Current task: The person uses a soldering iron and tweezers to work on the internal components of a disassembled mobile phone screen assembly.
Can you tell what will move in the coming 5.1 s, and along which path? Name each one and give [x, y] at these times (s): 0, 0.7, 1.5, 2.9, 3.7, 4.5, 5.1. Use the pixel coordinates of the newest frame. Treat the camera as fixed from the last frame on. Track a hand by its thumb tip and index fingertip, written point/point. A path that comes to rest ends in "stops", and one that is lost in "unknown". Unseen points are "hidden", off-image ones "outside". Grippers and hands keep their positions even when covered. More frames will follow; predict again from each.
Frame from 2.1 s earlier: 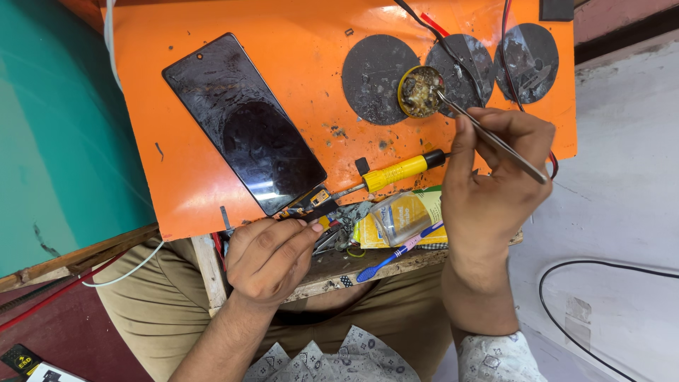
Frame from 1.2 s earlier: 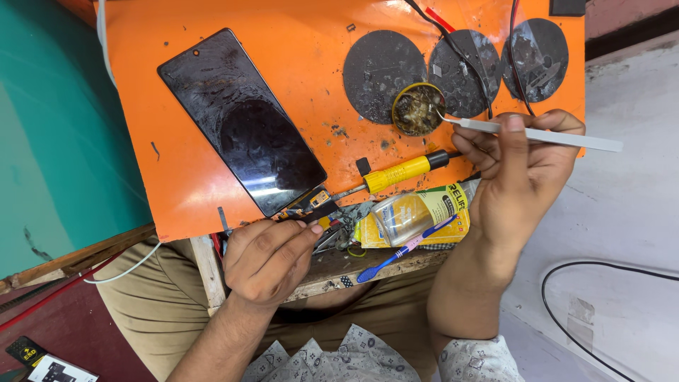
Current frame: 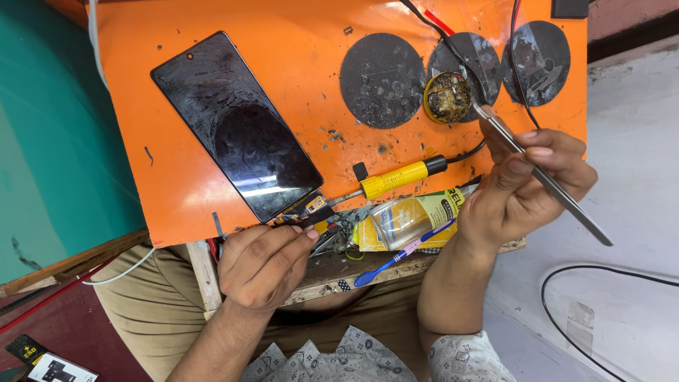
metal curved tweezers: [541, 175] [408, 233] [394, 233] [394, 243] [390, 244] [394, 235] [392, 237]
right hand: [524, 160]/[541, 156] [379, 234]/[396, 231] [363, 233]/[386, 237] [393, 261]/[398, 259] [379, 263]/[390, 253] [371, 237]/[399, 237] [370, 243]/[397, 243]

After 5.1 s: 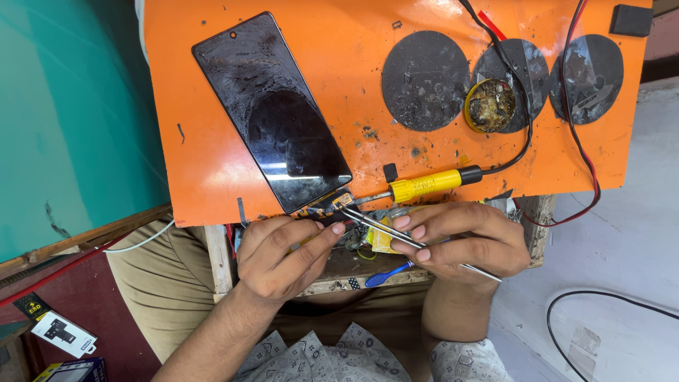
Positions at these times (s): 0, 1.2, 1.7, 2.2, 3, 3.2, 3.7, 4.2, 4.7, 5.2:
metal curved tweezers: [420, 245] [422, 243] [421, 239] [421, 240] [420, 243] [420, 243] [425, 241] [452, 229] [451, 219] [448, 223]
right hand: [397, 248]/[425, 252] [394, 251]/[434, 245] [393, 243]/[433, 240] [393, 244]/[434, 241] [390, 253]/[433, 248] [392, 253]/[435, 246] [394, 250]/[439, 242] [432, 237]/[468, 243] [437, 226]/[471, 229] [442, 228]/[470, 220]

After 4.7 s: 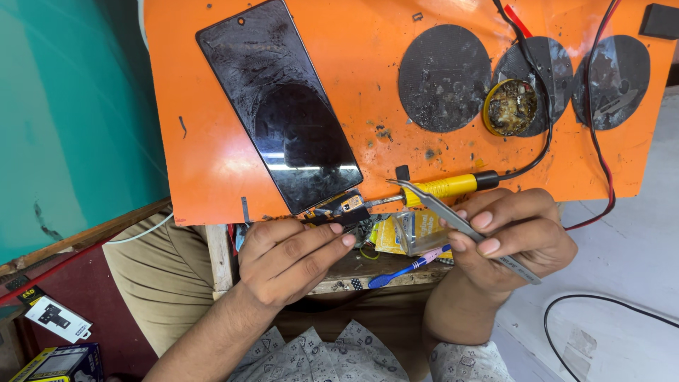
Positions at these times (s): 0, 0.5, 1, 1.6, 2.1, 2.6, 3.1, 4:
metal curved tweezers: [467, 228] [464, 232] [447, 245] [441, 243] [441, 242] stops
right hand: [452, 235]/[488, 240] [456, 236]/[487, 230] [428, 249]/[465, 243] [425, 249]/[460, 241] [424, 247]/[459, 239] [419, 245]/[452, 235] stops

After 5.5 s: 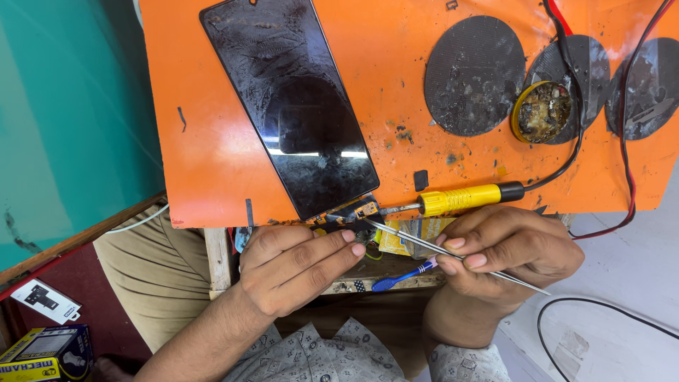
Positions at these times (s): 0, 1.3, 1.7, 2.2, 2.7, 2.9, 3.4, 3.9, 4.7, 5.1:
metal curved tweezers: [455, 256] [459, 256] [454, 254] [456, 256] [457, 255] [456, 255] [455, 255] [456, 255] [603, 288] [622, 240]
black phone screen assembly with flex cable: [291, 106] [290, 106] [290, 105] [289, 105] [289, 105] [289, 105] [288, 105] [287, 105] [291, 105] [272, 114]
left hand: [354, 247]/[361, 244] [355, 249]/[360, 245] [356, 250]/[360, 245] [354, 250]/[361, 245] [354, 249]/[361, 246] [355, 250]/[361, 246] [352, 247]/[361, 245] [353, 248]/[359, 244] [350, 246]/[360, 246] [333, 240]/[342, 246]
right hand: [439, 261]/[477, 256] [442, 258]/[480, 251] [437, 259]/[474, 252] [439, 261]/[475, 254] [440, 261]/[477, 254] [439, 260]/[475, 253] [438, 257]/[474, 253] [437, 258]/[473, 254] outside/[666, 291] outside/[650, 239]

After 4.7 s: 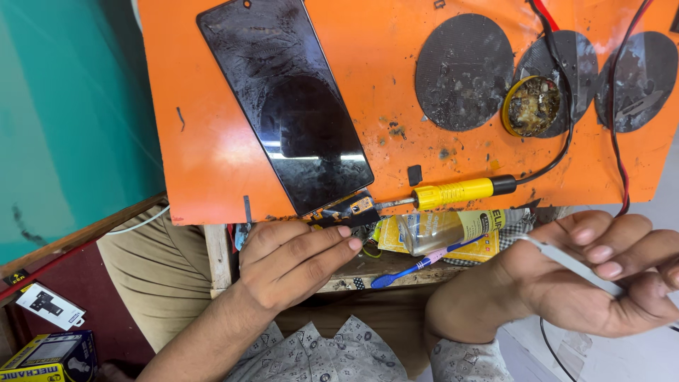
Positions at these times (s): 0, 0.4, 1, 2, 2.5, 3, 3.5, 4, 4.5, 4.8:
metal curved tweezers: [594, 276] [604, 221] [439, 105] stops
yellow soldering iron: [452, 193] [452, 193] [434, 210] outside hidden hidden hidden [649, 304] [513, 224] [495, 221]
black phone screen assembly with flex cable: [285, 104] [267, 112] [274, 128] [279, 134] [265, 154] [289, 148] [313, 134] [310, 110] [296, 100] [297, 103]
left hand: [346, 240]/[355, 238] [329, 234]/[338, 238] [331, 241]/[334, 254] [339, 258]/[315, 238] [341, 291]/[324, 296] [346, 326]/[350, 314] [349, 315]/[363, 286] [369, 248]/[356, 234] [351, 230]/[345, 235] [350, 229]/[348, 235]
right hand: [678, 285]/[654, 275] [669, 238]/[634, 223] [425, 225]/[440, 196] outside outside [668, 279]/[642, 250] [658, 275]/[633, 253] outside/[652, 258] [546, 241]/[523, 208] [483, 223]/[507, 230]

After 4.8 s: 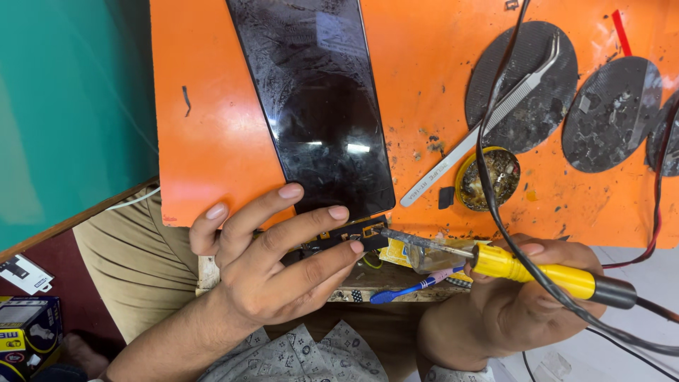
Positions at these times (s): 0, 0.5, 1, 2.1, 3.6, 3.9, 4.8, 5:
yellow soldering iron: [527, 271] [521, 268] [537, 271] [522, 246] [566, 288] [507, 265] [485, 248] [493, 263]
black phone screen assembly with flex cable: [314, 93] [314, 94] [311, 91] [303, 91] [305, 112] [310, 104] [313, 97] [312, 98]
left hand: [354, 248]/[352, 256] [353, 247]/[352, 253] [354, 255]/[352, 252] [359, 273]/[350, 264] [347, 274]/[344, 285] [354, 277]/[351, 291] [360, 268]/[375, 276] [358, 270]/[375, 279]
right hand: [509, 267]/[549, 292] [490, 266]/[538, 297] [511, 261]/[573, 283] [540, 254]/[536, 235] [608, 318]/[586, 276] [527, 279]/[549, 259] [491, 267]/[558, 220] [491, 279]/[653, 215]

